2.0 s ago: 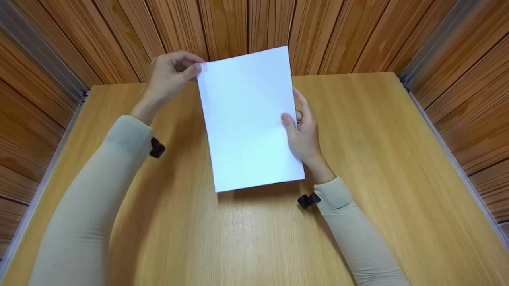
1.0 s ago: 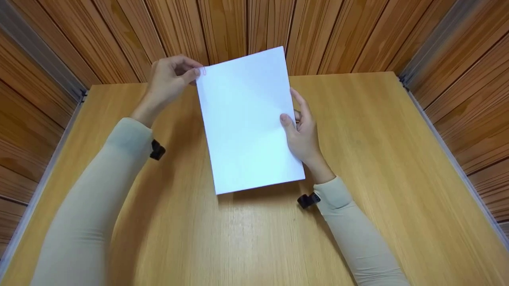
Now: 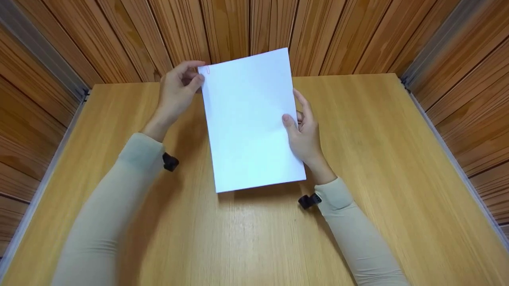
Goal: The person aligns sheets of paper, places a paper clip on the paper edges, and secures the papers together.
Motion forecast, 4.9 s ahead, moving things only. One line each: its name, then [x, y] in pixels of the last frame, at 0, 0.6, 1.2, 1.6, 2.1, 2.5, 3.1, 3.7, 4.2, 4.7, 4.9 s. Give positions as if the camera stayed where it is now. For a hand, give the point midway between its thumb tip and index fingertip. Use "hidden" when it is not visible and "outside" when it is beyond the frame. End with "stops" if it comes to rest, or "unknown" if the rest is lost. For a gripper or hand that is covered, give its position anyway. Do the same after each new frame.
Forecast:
left hand: [207, 71] [205, 71] [207, 78] [210, 83] [213, 92] [214, 99] [217, 104] [221, 109] [223, 112] stops

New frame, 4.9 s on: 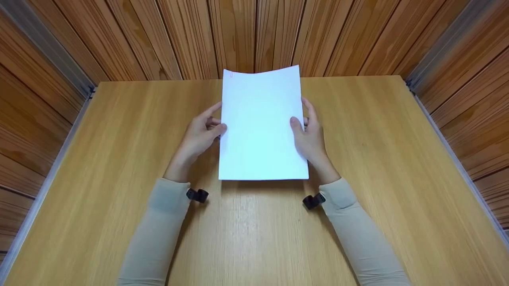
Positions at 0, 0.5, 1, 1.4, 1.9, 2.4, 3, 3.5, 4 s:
white paper sheets with pink paper clip: [262, 126] [261, 128] [260, 131] [259, 134] [259, 139] [257, 144] [256, 146] stops
left hand: [229, 114] [228, 115] [227, 118] [228, 122] [228, 128] [228, 131] [227, 134] stops
right hand: [300, 108] [300, 111] [296, 115] [294, 118] [292, 122] [290, 126] [289, 129] [287, 132] [289, 135]

